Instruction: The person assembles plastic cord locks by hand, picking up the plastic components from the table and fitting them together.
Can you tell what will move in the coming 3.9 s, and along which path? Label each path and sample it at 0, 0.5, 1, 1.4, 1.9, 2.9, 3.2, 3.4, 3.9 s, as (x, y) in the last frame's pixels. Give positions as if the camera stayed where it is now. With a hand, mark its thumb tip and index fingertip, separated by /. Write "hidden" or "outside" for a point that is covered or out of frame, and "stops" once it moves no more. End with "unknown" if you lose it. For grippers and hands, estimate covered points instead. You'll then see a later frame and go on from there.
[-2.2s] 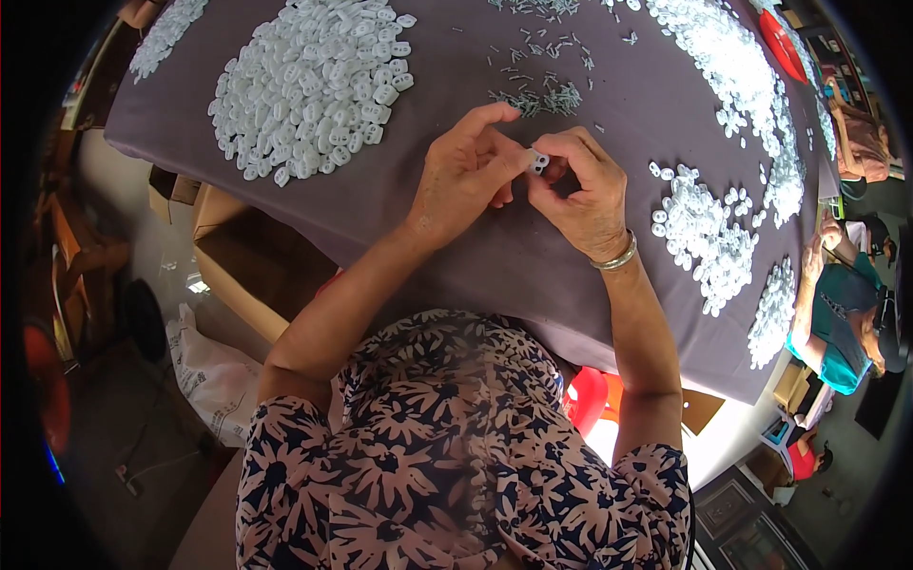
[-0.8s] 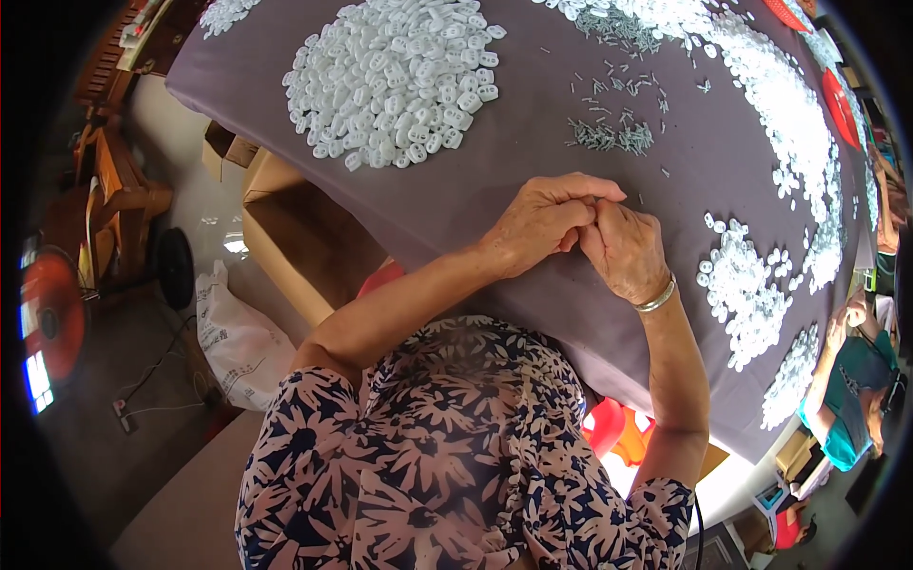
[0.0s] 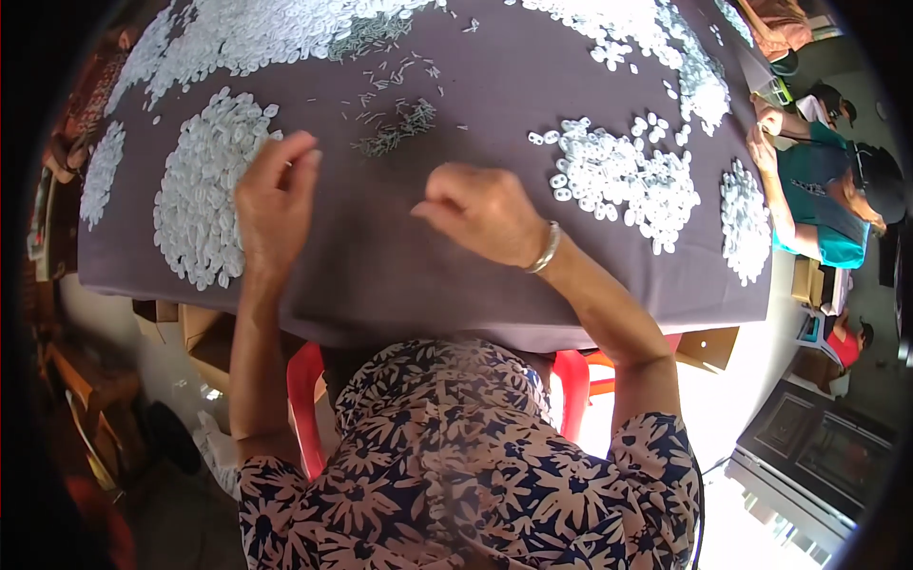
white plastic cord lock body: (535, 138) (533, 137) (460, 140) (396, 173) (399, 178) (404, 189) (413, 190) stops
left hand: (303, 151)/(303, 136) (375, 175)/(384, 221) (390, 179)/(392, 204) (400, 182)/(377, 138) (397, 184)/(376, 139) (402, 192)/(387, 156) (410, 193)/(396, 156) stops
right hand: (429, 205)/(450, 197) (548, 136)/(546, 130) (470, 144)/(464, 137) (410, 168)/(403, 165) (411, 177)/(408, 176) (453, 161)/(459, 158) (425, 162)/(421, 166) (421, 173)/(417, 176) (423, 174)/(422, 176)

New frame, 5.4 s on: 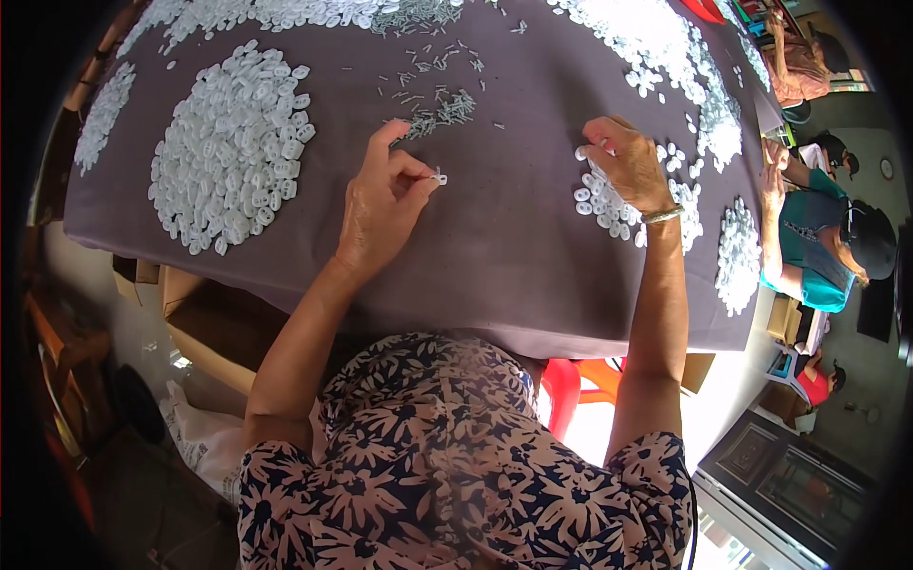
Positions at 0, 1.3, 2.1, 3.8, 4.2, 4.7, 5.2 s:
white plastic cord lock cover: (582, 152) (440, 146) (435, 162) (433, 167) (438, 169) (437, 175) hidden
left hand: (428, 180)/(407, 130) (436, 186)/(416, 130) (437, 187)/(421, 129) (425, 179)/(407, 122) (429, 168)/(419, 122) (429, 176)/(417, 126) (436, 189)/(441, 133)
right hand: (588, 142)/(590, 134) (455, 140)/(455, 141) (448, 156)/(449, 154) (438, 184)/(435, 163) (441, 178)/(435, 157) (436, 191)/(440, 163) (431, 206)/(455, 194)

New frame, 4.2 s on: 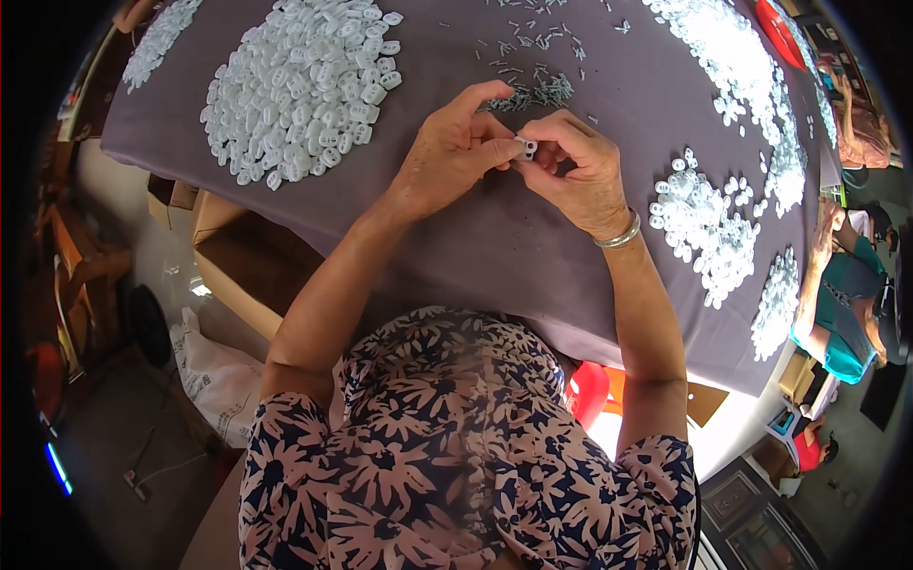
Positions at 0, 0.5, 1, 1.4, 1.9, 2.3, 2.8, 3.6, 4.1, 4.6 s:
white plastic cord lock body: (526, 150) (524, 156) (527, 178) hidden hidden hidden hidden hidden (419, 38) (419, 38)
left hand: (518, 146)/(513, 96) (514, 153)/(510, 99) (520, 168)/(535, 113) (516, 161)/(539, 112) (489, 146)/(509, 103) (482, 142)/(505, 110) (492, 144)/(511, 116) (374, 21)/(367, 20) (351, 62)/(345, 45) (424, 274)/(432, 250)
right hand: (525, 158)/(526, 136) (518, 170)/(529, 143) (508, 184)/(537, 178) (508, 176)/(528, 172) (476, 157)/(490, 150) (480, 154)/(492, 146) (484, 159)/(497, 153) (504, 158)/(541, 169) (506, 151)/(542, 164) (502, 149)/(541, 161)

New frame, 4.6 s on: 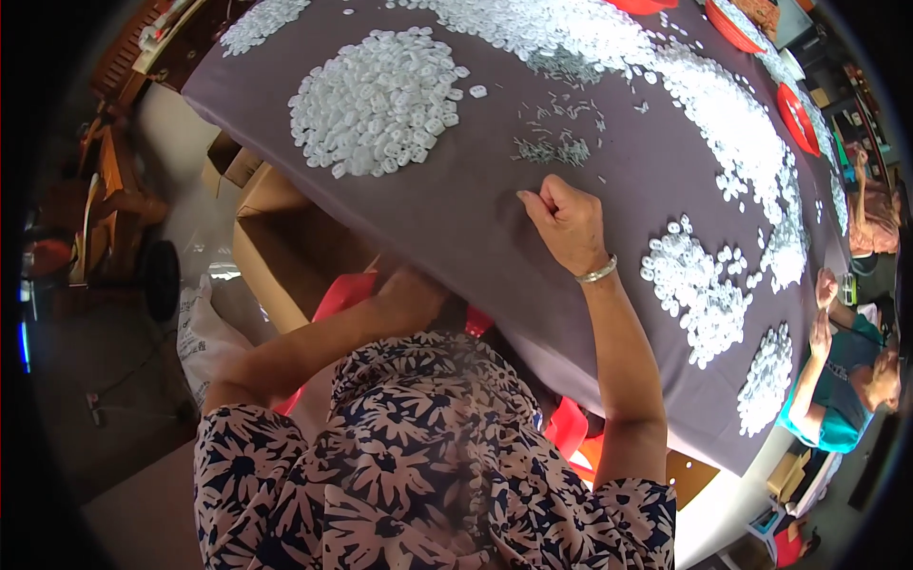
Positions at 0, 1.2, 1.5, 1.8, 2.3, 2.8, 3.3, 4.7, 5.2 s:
left hand: (439, 295)/(451, 277) (437, 334)/(429, 326) (458, 322)/(475, 302) (451, 339)/(473, 319) (521, 197)/(533, 168) (572, 184)/(573, 136) (532, 156)/(539, 131) (504, 155)/(510, 156) (499, 150)/(509, 152)
right hand: (528, 192)/(557, 207) (541, 103)/(542, 98) (512, 88)/(515, 82) (552, 101)/(556, 99) (615, 101)/(616, 100) (598, 120)/(605, 117) (604, 139)/(608, 134) (611, 161)/(612, 155) (605, 159)/(608, 155)

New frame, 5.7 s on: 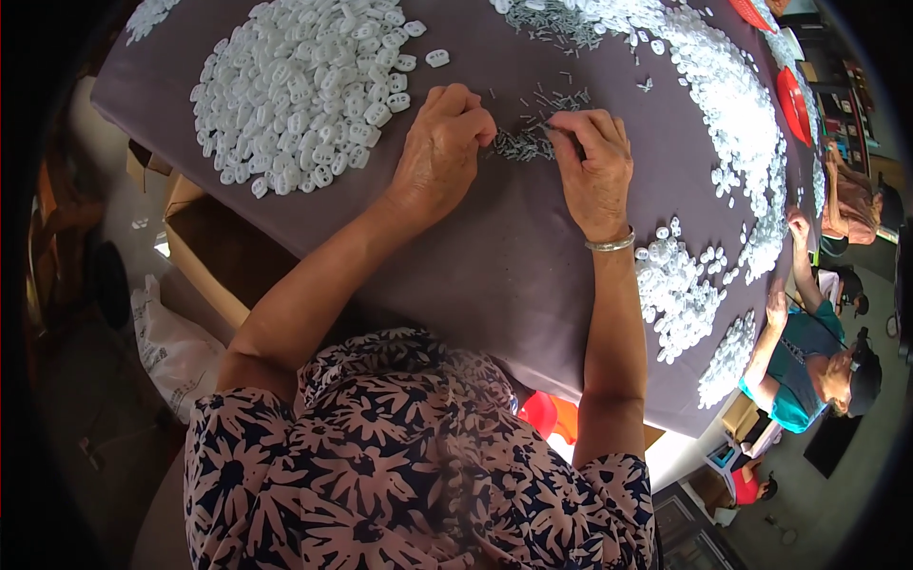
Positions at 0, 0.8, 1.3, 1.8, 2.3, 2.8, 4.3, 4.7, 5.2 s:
small grey metal pin: hidden hidden (594, 122) (594, 144) hidden hidden hidden hidden hidden
left hand: (464, 133)/(479, 135) (464, 133)/(480, 134) (482, 123)/(502, 113) (582, 141)/(595, 125) (572, 114)/(588, 103) (572, 184)/(589, 163) (564, 167)/(588, 141) (561, 162)/(582, 127) (567, 173)/(587, 124)
right hand: (562, 132)/(563, 122) (572, 126)/(575, 124) (602, 123)/(595, 119) (602, 144)/(597, 142) (582, 176)/(585, 165) (585, 175)/(580, 173) (582, 164)/(571, 177) stops

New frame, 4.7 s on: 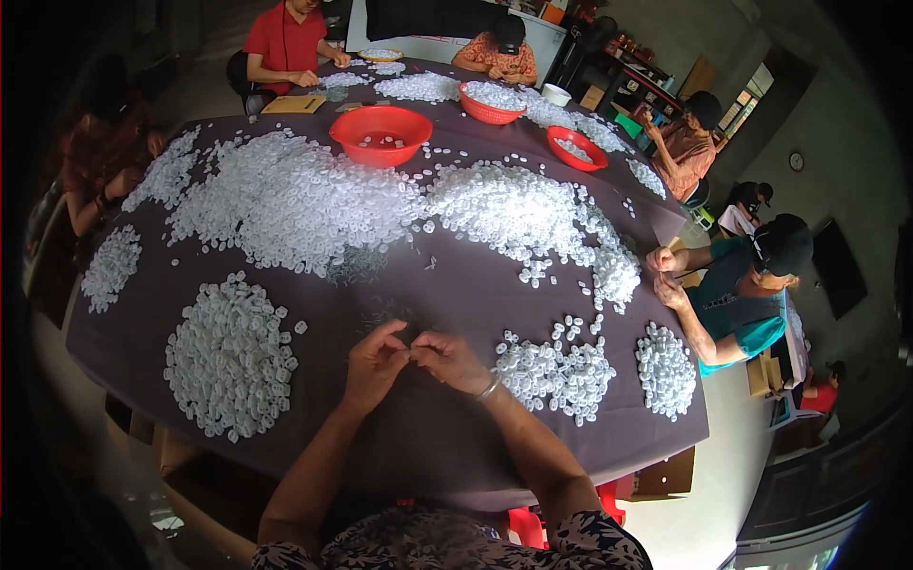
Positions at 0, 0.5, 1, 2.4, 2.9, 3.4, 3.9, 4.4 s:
left hand: (406, 353)/(404, 323) (412, 357)/(403, 319) (411, 349)/(406, 316) (411, 348)/(406, 313) (412, 345)/(387, 302) (411, 343)/(400, 306) (409, 344)/(400, 310) (412, 347)/(403, 313)
right hand: (413, 349)/(414, 356) (416, 349)/(420, 356) (420, 343)/(418, 352) (423, 339)/(425, 352) stops

